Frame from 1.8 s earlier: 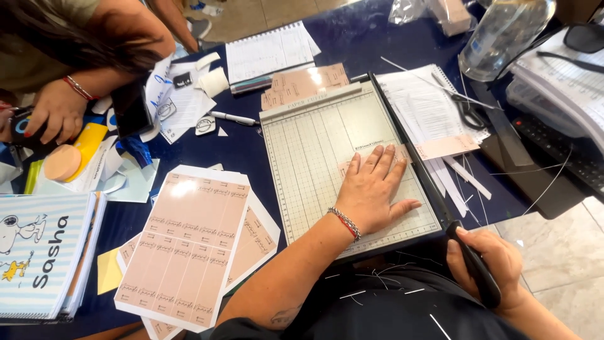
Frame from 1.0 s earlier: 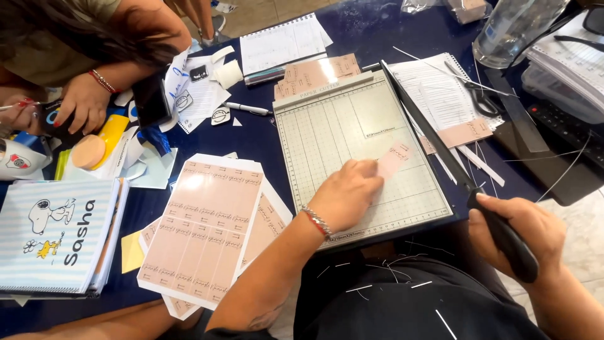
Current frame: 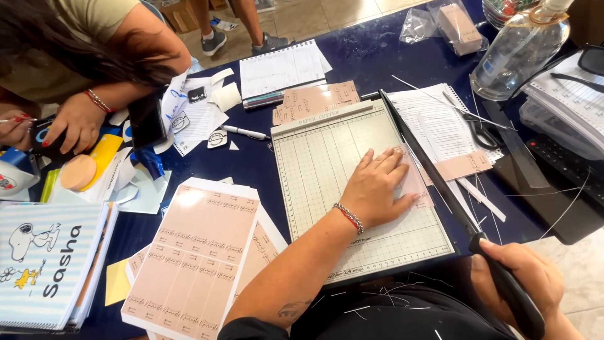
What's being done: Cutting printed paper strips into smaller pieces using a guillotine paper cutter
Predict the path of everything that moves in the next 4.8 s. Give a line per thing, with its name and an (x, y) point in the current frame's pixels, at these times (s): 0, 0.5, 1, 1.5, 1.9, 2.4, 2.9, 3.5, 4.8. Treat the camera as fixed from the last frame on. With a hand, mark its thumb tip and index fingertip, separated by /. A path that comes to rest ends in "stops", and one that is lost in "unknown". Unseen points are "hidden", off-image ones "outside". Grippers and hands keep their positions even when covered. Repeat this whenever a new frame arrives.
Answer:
black paper cutter blade arm: (462, 217) (460, 222) (458, 221) (472, 199) (475, 198) (474, 203) (474, 204) (465, 216) (456, 218)
left hand: (418, 197)/(408, 164) (419, 196)/(408, 163) (419, 196)/(408, 163) (405, 155)/(403, 148) (391, 117)/(379, 125) (410, 150)/(401, 123) (390, 134)/(391, 134) (432, 201)/(407, 148) (431, 203)/(409, 150)
right hand: (479, 256)/(490, 247) (476, 261)/(488, 253) (475, 261)/(487, 253) (497, 228)/(506, 216) (500, 226)/(510, 214) (497, 230)/(507, 219) (500, 234)/(511, 222) (485, 258)/(498, 247) (479, 264)/(490, 255)

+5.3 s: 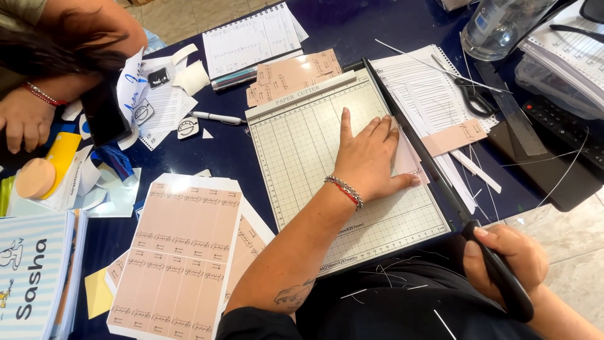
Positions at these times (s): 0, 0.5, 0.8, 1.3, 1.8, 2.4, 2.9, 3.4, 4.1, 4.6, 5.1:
black paper cutter blade arm: (448, 194) (441, 199) (440, 201) (440, 201) (440, 201) (443, 204) (460, 199) (485, 176) (481, 177) (474, 194) (458, 200)
pink printed paper strip: (407, 157) (407, 158) (404, 175) (333, 154) (298, 69) hidden hidden hidden hidden hidden hidden
pink printed paper strip: (453, 138) (453, 138) (453, 138) (446, 141) (407, 181) (408, 185) (415, 177) (414, 182) (414, 182) (419, 175) (420, 171)
left hand: (424, 180)/(398, 123) (425, 181)/(398, 129) (432, 228)/(406, 164) (330, 142)/(328, 140) (320, 95)/(333, 71) (415, 209)/(403, 161) (421, 191)/(404, 147) (411, 106)/(428, 119) (327, 149)/(312, 125) (426, 187)/(404, 144) (427, 188)/(405, 144)
right hand: (473, 242)/(486, 233) (456, 246)/(470, 238) (478, 192)/(469, 177) (473, 137)/(458, 130) (416, 168)/(400, 170) (463, 277)/(470, 244) (493, 250)/(496, 238) (526, 222)/(524, 194) (512, 213)/(510, 191) (508, 235)/(508, 222) (487, 257)/(496, 241)

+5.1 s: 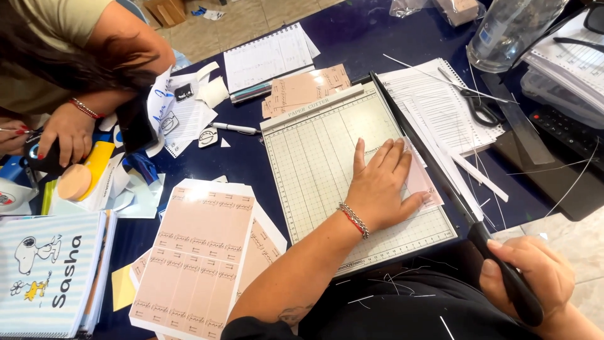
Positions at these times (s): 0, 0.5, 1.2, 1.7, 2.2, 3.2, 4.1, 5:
black paper cutter blade arm: (460, 204) (456, 204) (453, 202) (450, 204) (447, 204) (480, 176) (460, 201) (448, 202)
pink printed paper strip: (419, 175) (418, 175) (416, 175) (416, 177) (415, 176) (355, 190) (386, 181) (383, 178)
left hand: (430, 193)/(410, 151) (429, 194)/(409, 150) (427, 193)/(408, 151) (428, 194)/(408, 153) (431, 198)/(410, 155) (424, 147)/(406, 131) (435, 224)/(415, 172) (435, 228)/(414, 169)
right hand: (489, 260)/(498, 245) (486, 262)/(496, 248) (483, 263)/(497, 248) (480, 267)/(491, 251) (474, 268)/(483, 253) (519, 208)/(523, 188) (495, 248)/(503, 237) (480, 262)/(491, 249)

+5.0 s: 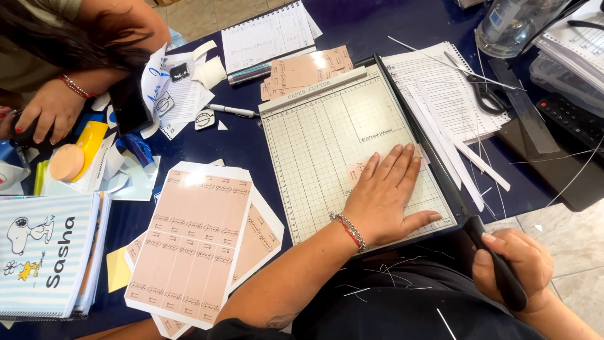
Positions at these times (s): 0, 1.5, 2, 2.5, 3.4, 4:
black paper cutter blade arm: (453, 191) (447, 190) (444, 165) (441, 148) (494, 84) (498, 86)
pink printed paper strip: (387, 164) (317, 63) hidden hidden hidden hidden
pink printed sheet with white border: (190, 244) (190, 244) (197, 233) (175, 251) (359, 182) (358, 190)
left hand: (440, 216)/(419, 155) (303, 58)/(308, 60) (237, 265)/(196, 221) (144, 306)/(156, 287) (389, 93)/(399, 100) (426, 185)/(427, 133)
right hand: (483, 251)/(495, 239) (456, 242)/(471, 219) unknown

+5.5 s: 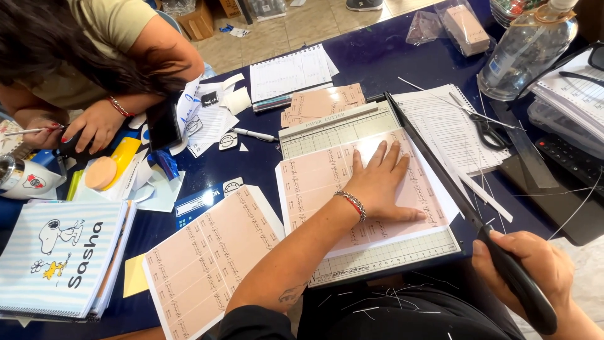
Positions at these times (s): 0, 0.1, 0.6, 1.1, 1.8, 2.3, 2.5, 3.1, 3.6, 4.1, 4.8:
black paper cutter blade arm: (470, 213) (470, 214) (470, 212) (468, 211) (468, 211) (468, 214) (455, 218) (477, 197) (483, 164) (485, 169) (483, 178)
pink printed sheet with white border: (363, 195) (363, 196) (362, 195) (362, 192) (362, 191) (361, 190) (360, 190) (355, 224) (332, 245) (333, 230) (364, 200)
left hand: (426, 220)/(408, 155) (425, 220)/(408, 155) (425, 220)/(407, 155) (426, 220)/(406, 156) (428, 219)/(407, 155) (429, 220)/(407, 154) (431, 221)/(409, 154) (411, 213)/(359, 199) (383, 220)/(365, 176) (391, 222)/(403, 181) (420, 205)/(402, 148)
right hand: (477, 245)/(504, 237) (477, 245)/(503, 237) (478, 245)/(507, 238) (477, 247)/(505, 240) (480, 247)/(508, 239) (479, 251)/(498, 255) (468, 260)/(490, 278) (488, 223)/(517, 212) (493, 171)/(512, 165) (489, 175)/(510, 165) (491, 192)/(511, 181)

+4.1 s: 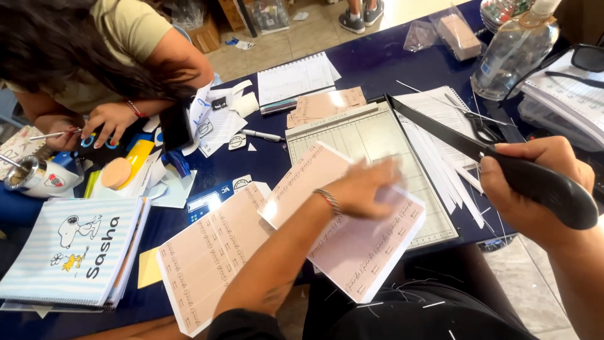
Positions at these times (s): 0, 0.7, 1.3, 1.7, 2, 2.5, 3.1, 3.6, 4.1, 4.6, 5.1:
black paper cutter blade arm: (483, 156) (481, 165) (472, 195) (472, 201) (469, 201) (471, 199) (467, 208) (454, 209) (455, 211) (461, 211) (478, 153)
pink printed sheet with white border: (342, 219) (370, 191) (370, 184) (371, 183) (368, 186) (368, 184) (367, 183) (367, 182) (366, 182) (368, 186) (356, 213)
left hand: (396, 209)/(407, 172) (423, 193)/(405, 143) (417, 194)/(406, 142) (418, 194)/(407, 141) (418, 195)/(407, 142) (416, 195)/(406, 142) (417, 196)/(408, 141) (418, 196)/(409, 143) (418, 197)/(409, 144) (416, 195)/(401, 142) (393, 206)/(393, 169)
right hand: (487, 161)/(506, 151) (489, 177)/(508, 166) (481, 220)/(504, 213) (478, 226)/(504, 217) (479, 228)/(504, 219) (481, 225)/(506, 217) (476, 239)/(493, 246) (471, 247)/(488, 243) (470, 247)/(488, 245) (472, 242)/(485, 245) (492, 157)/(508, 151)

